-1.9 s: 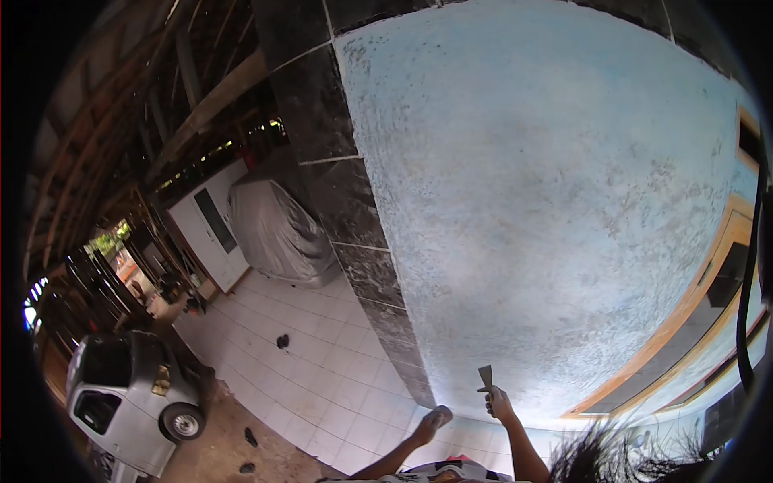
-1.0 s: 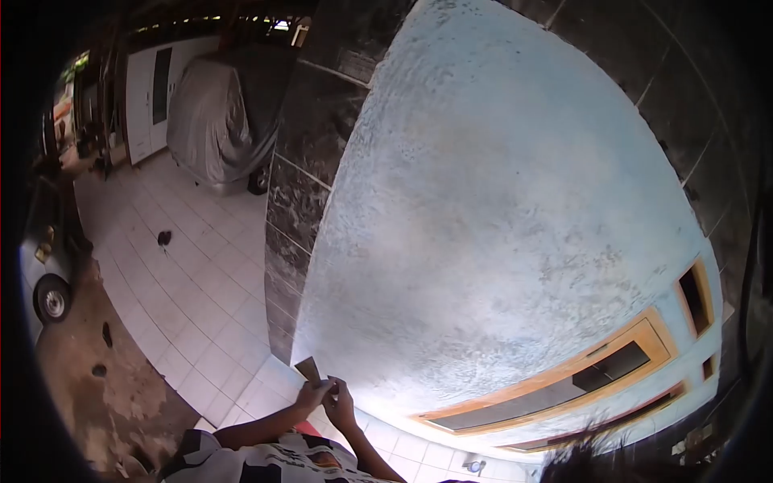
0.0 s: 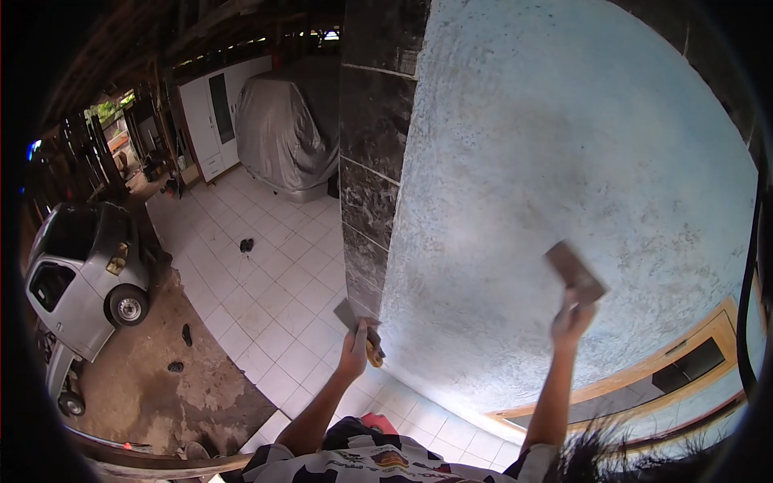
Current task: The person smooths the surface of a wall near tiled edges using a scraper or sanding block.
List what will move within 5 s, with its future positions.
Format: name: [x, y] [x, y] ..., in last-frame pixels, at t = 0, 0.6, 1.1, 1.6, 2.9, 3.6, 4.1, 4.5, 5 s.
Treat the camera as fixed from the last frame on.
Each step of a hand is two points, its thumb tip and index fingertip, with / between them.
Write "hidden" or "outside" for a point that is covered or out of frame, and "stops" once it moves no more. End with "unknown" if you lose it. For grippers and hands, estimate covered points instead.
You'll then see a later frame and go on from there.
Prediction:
metal putty scraper with wooden handle: [356, 328] [396, 100] [443, 32] [447, 16] outside outside outside outside outside
dark sandpaper piece: [575, 272] [696, 96] stops
left hand: [363, 321]/[377, 327] [398, 122]/[379, 88] [433, 58]/[445, 23] [431, 33]/[449, 8] [435, 1]/outside outside outside outside [435, 9]/outside
right hand: [565, 294]/[569, 284] [679, 98]/[688, 91] [679, 103]/[687, 103] [677, 101]/[682, 116] [678, 105]/[685, 115] [678, 103]/[683, 121] [679, 99]/[685, 109] [677, 101]/[681, 118] [675, 102]/[679, 117]

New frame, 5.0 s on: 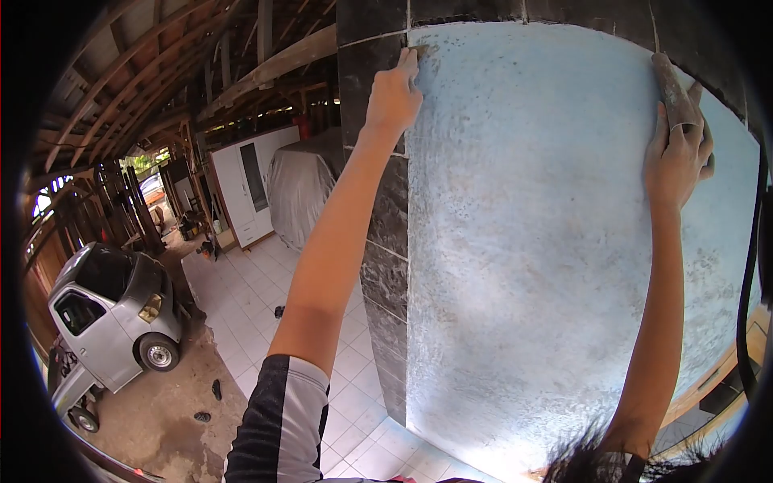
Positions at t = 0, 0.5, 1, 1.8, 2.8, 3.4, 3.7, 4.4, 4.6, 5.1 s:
metal putty scraper with wooden handle: [417, 58] [425, 58] [428, 55] [424, 155] hidden [374, 232] [408, 96] [424, 68] [420, 56] [427, 123]
left hand: [407, 85]/[415, 56] [414, 85]/[421, 57] [434, 78]/[426, 52] [418, 193]/[421, 148] [314, 478]/[315, 480] [372, 250]/[366, 232] [392, 121]/[392, 88] [413, 99]/[421, 62] [411, 86]/[419, 52] [382, 74]/[397, 39]
right hand: [661, 114]/[670, 129] [660, 115]/[668, 126] [661, 115]/[670, 128] [660, 115]/[673, 121] [657, 108]/[670, 106] [659, 112]/[671, 117] [660, 112]/[671, 120] [659, 112]/[673, 124] [658, 112]/[673, 125] [664, 114]/[676, 108]

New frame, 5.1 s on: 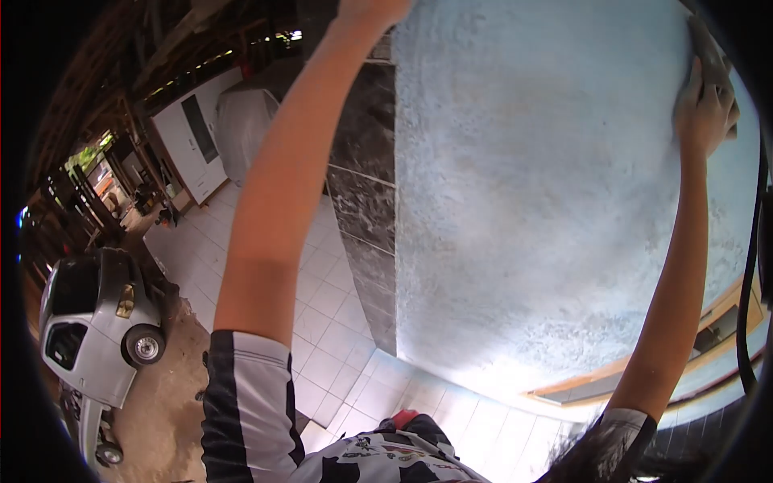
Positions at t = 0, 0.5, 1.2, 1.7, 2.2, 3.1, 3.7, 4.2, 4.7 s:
metal putty scraper with wooden handle: [430, 20] [434, 101] hidden hidden [265, 149] [315, 170] [313, 165] [314, 165] [317, 157]
dark sandpaper piece: [711, 60] [592, 418] outside hidden hidden [404, 444] [403, 471] [390, 481] hidden
red plastic chair: [405, 420] [405, 420] [405, 420] [419, 427] [402, 427] [409, 414] [412, 433] [411, 443] [398, 452]
left hand: outside [452, 112]/[426, 78] [404, 100]/[373, 88] [426, 124]/[427, 113] [279, 154]/[275, 142] [320, 178]/[312, 172] [323, 174]/[313, 170] [323, 175]/[315, 168] [326, 171]/[318, 164]
right hand: [690, 66]/[700, 65] [712, 210]/[735, 199] outside [406, 466]/[394, 470] [423, 443]/[420, 446] [412, 437]/[415, 437] [412, 469]/[414, 472] [401, 482]/outside [370, 462]/[367, 466]

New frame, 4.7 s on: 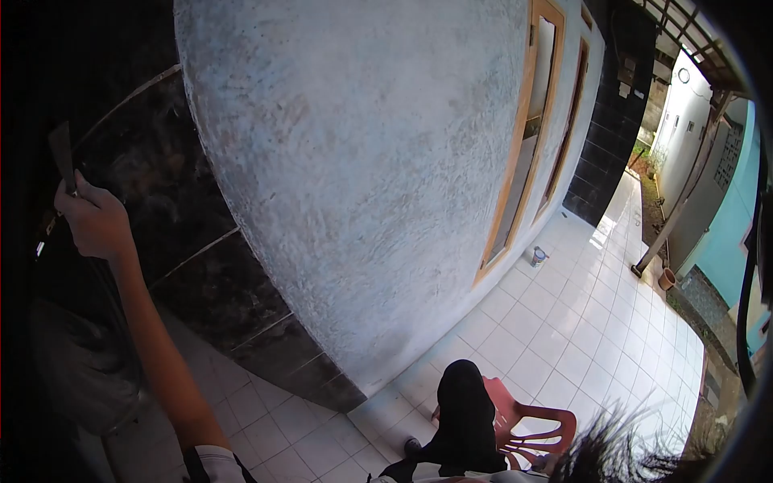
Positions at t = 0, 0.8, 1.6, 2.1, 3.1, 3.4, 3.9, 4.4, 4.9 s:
metal putty scraper with wooden handle: [64, 161] [66, 167] [65, 168] [65, 168] [120, 110] [142, 93] [232, 91] [411, 130] [403, 23]
dark sandpaper piece: hidden hidden hidden hidden hidden [515, 242] [466, 192] [416, 148] [261, 18]
red plastic chair: [507, 417] [483, 406] [453, 394] [468, 391] hidden hidden hidden hidden hidden
right hand: [514, 451]/[516, 456] [477, 396]/[482, 398] [444, 385]/[448, 385] [454, 379]/[458, 380] unknown

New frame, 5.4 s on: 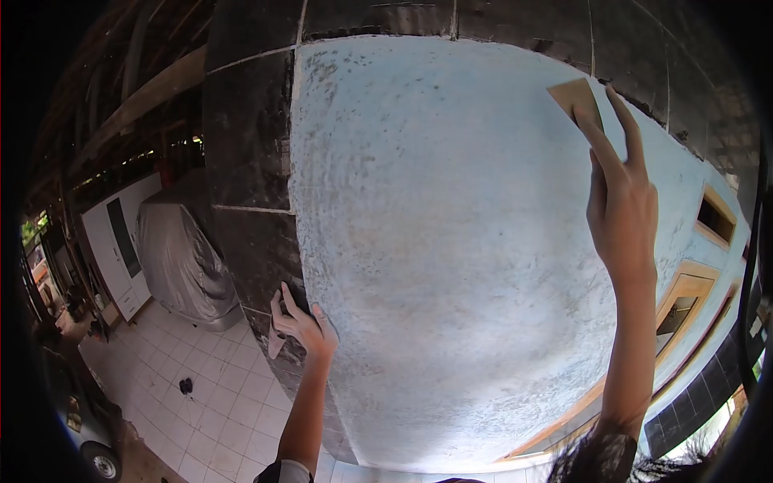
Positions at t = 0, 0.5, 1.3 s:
metal putty scraper with wooden handle: [583, 114] [548, 72] [546, 64]
right hand: [608, 165]/[585, 120] [583, 117]/[553, 77] [581, 94]/[559, 68]

